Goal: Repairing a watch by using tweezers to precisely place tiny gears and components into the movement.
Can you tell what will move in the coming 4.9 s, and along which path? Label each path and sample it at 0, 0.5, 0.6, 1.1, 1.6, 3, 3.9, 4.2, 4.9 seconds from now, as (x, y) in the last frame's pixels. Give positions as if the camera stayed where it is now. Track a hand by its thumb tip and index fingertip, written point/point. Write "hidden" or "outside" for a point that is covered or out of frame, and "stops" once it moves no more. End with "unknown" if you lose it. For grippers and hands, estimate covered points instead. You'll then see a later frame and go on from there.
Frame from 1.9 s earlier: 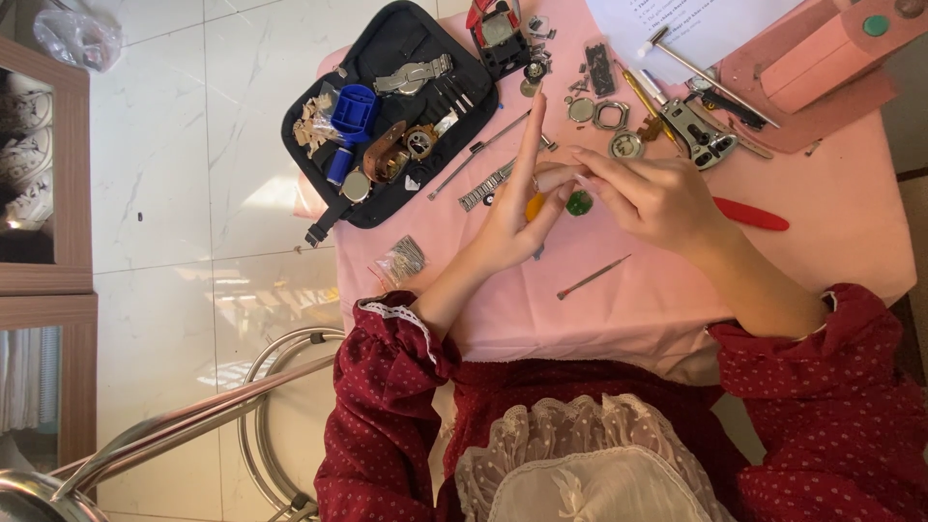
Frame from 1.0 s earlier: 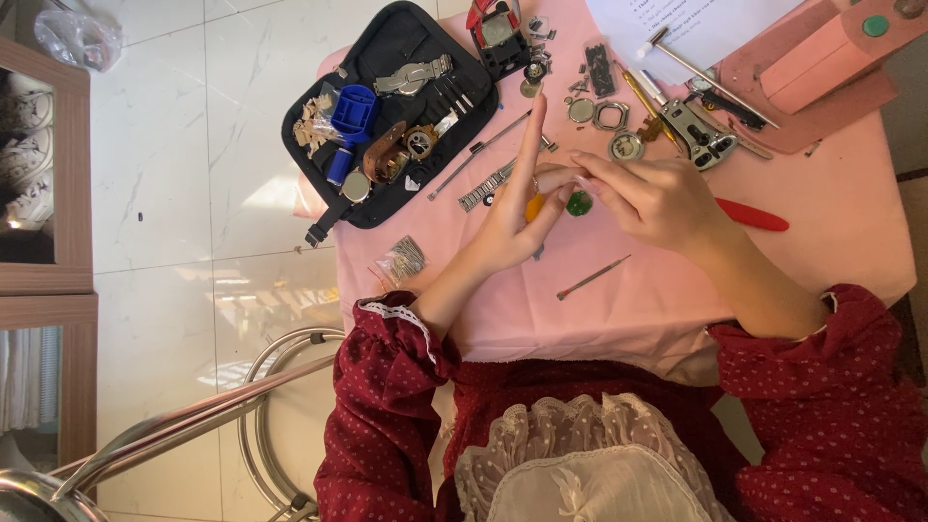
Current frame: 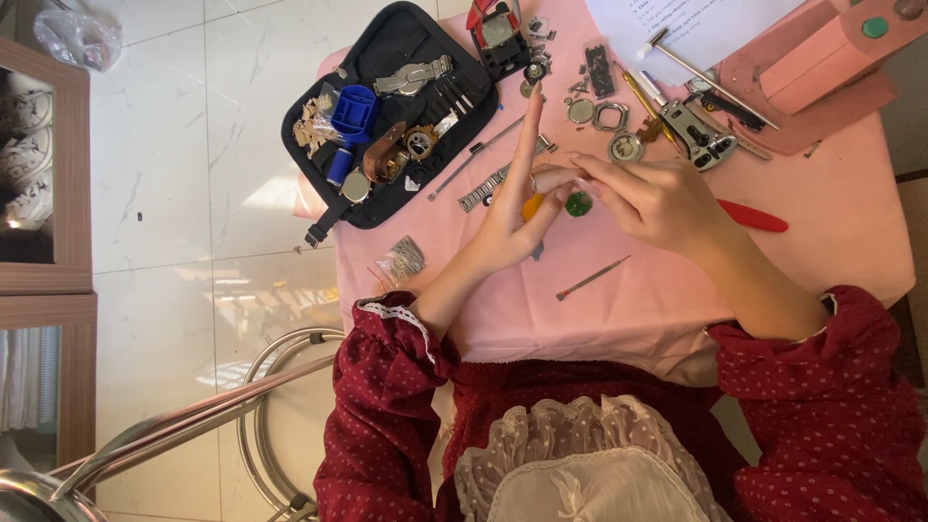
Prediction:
metal tweezers: (592, 177) (593, 173) (593, 173) (595, 172) (591, 177) (593, 174) (596, 187) (589, 201) (597, 194)

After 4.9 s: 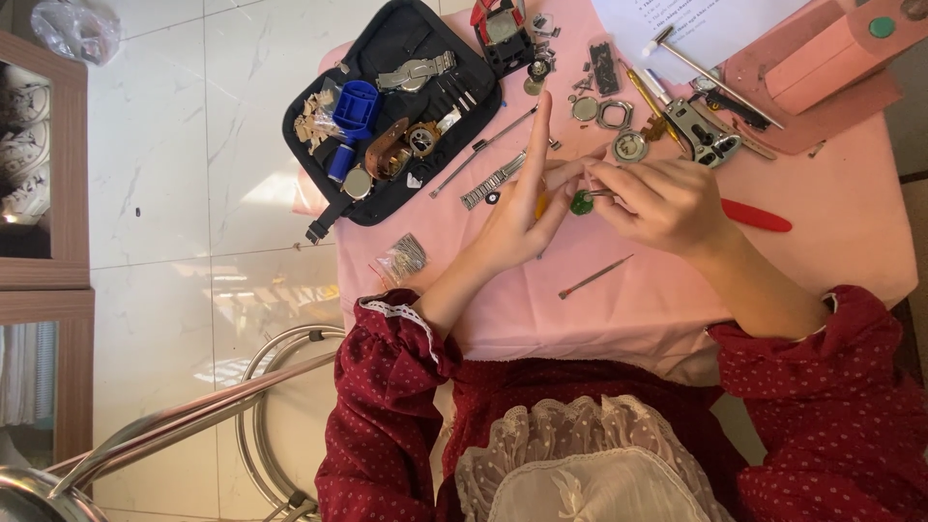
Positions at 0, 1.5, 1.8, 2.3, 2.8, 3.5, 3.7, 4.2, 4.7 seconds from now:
metal tweezers: (602, 193) (603, 187) (599, 191) (607, 161) stops
left hand: (571, 186)/(540, 104) (572, 179)/(535, 100) (571, 182)/(535, 102) (561, 176)/(519, 92) (572, 179)/(530, 97) stops
right hand: (603, 174)/(595, 165) (605, 166)/(597, 157) (604, 168)/(591, 160) (617, 165)/(608, 125) (607, 166)/(601, 124) stops

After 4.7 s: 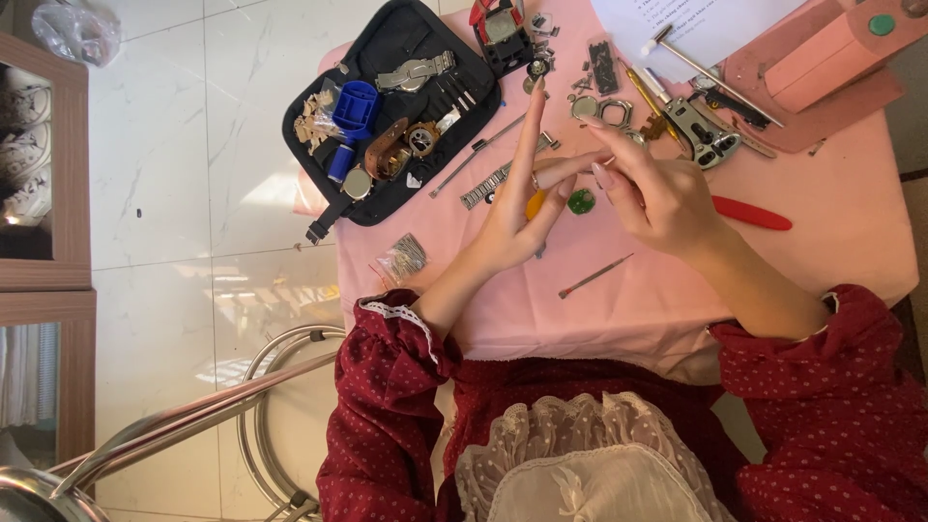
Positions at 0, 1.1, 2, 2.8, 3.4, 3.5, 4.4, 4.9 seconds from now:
metal tweezers: (608, 162) (605, 164) (607, 163) (606, 163) (596, 191) (594, 195) (587, 200) (585, 202)
left hand: (571, 179)/(532, 100) (570, 187)/(539, 106) (569, 185)/(535, 106) (569, 186)/(552, 108) (566, 180)/(561, 110) (564, 179)/(562, 114) (558, 183)/(580, 130) (555, 184)/(583, 131)
right hand: (611, 168)/(600, 128) (607, 170)/(600, 129) (608, 169)/(599, 130) (606, 165)/(595, 126) (597, 174)/(585, 164) (597, 177)/(585, 166) (598, 181)/(582, 166) (595, 184)/(589, 182)

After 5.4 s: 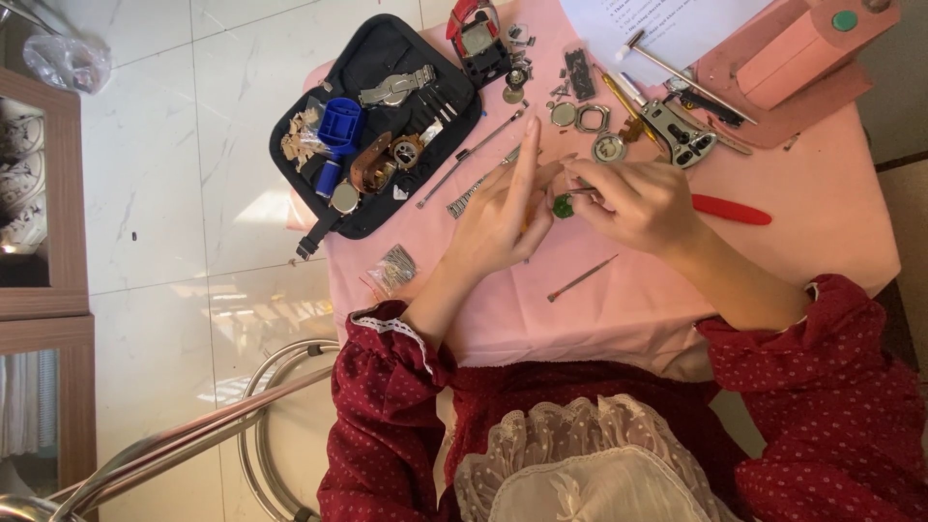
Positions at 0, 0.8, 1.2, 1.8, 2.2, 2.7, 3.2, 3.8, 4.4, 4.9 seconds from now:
metal tweezers: (583, 191) (595, 176) (594, 176) (592, 175) (586, 194) (591, 199) (592, 199) (585, 202) stops
left hand: (546, 193)/(538, 131) (533, 179)/(486, 110) (534, 179)/(500, 116) (527, 193)/(481, 107) (529, 198)/(486, 114) (527, 202)/(498, 120) (530, 202)/(498, 123) stops
right hand: (581, 177)/(572, 164) (590, 165)/(587, 169) (585, 167)/(584, 170) (589, 181)/(585, 146) (579, 194)/(580, 156) (581, 198)/(577, 156) (579, 194)/(578, 154) (575, 201)/(572, 166) (575, 199)/(566, 164) (576, 196)/(560, 168)

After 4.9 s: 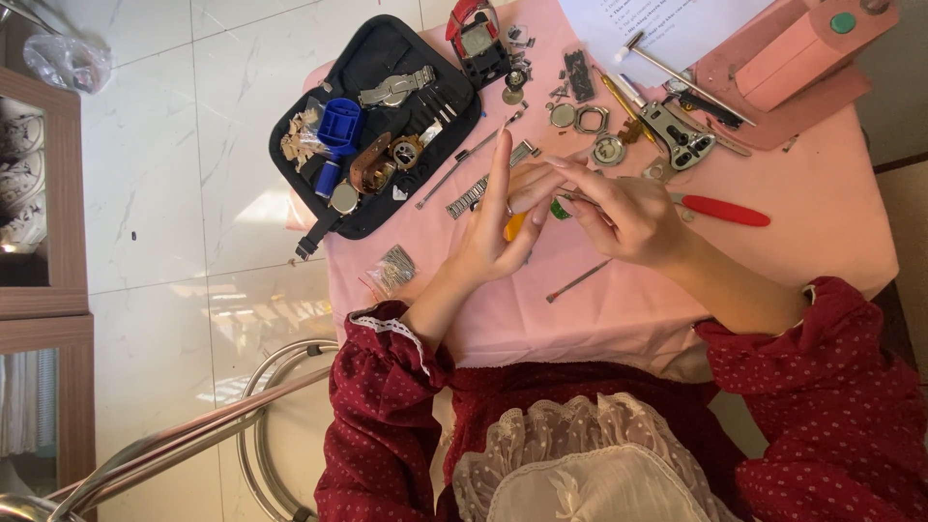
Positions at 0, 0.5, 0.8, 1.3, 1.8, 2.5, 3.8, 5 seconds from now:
left hand: (537, 201)/(503, 127) (538, 205)/(512, 137) (537, 203)/(507, 133) (537, 206)/(518, 144) (534, 200)/(502, 130) (542, 202)/(515, 132) (537, 206)/(517, 143) (537, 191)/(541, 139)

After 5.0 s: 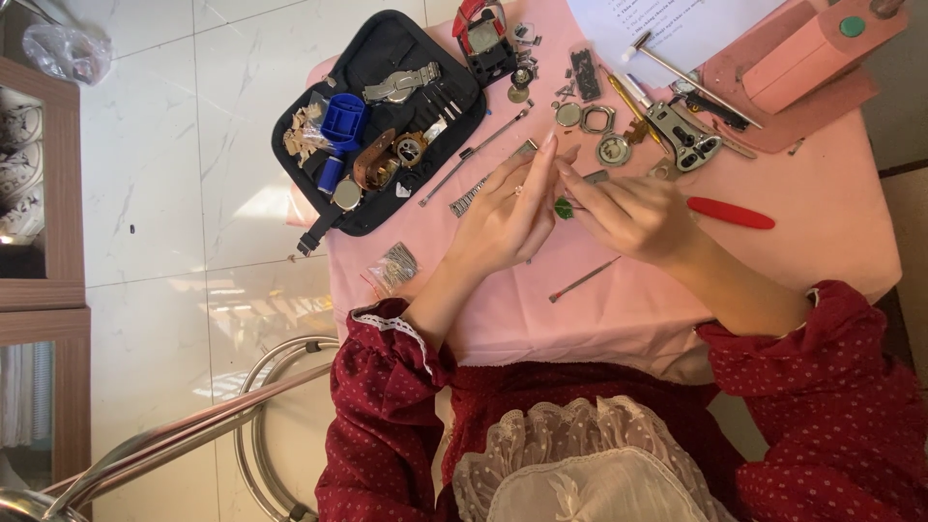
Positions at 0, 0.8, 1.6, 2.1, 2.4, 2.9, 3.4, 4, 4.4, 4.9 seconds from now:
metal tweezers: (577, 206) (574, 214) (579, 201) (571, 215) (573, 211) (604, 197) (624, 205) (651, 207) stops
left hand: (544, 190)/(551, 137) (548, 189)/(557, 135) (547, 191)/(545, 133) (551, 192)/(561, 137) (549, 192)/(554, 135) (539, 196)/(500, 119) (538, 191)/(480, 102) (502, 201)/(549, 127) (497, 197)/(559, 136) (543, 214)/(584, 172)
right hand: (580, 182)/(559, 167) (585, 192)/(567, 174) (581, 180)/(566, 168) (585, 193)/(566, 179) (585, 189)/(570, 174) (601, 174)/(581, 171) (605, 189)/(603, 172) (635, 185)/(612, 161) (636, 190)/(613, 165) (628, 188)/(609, 164)

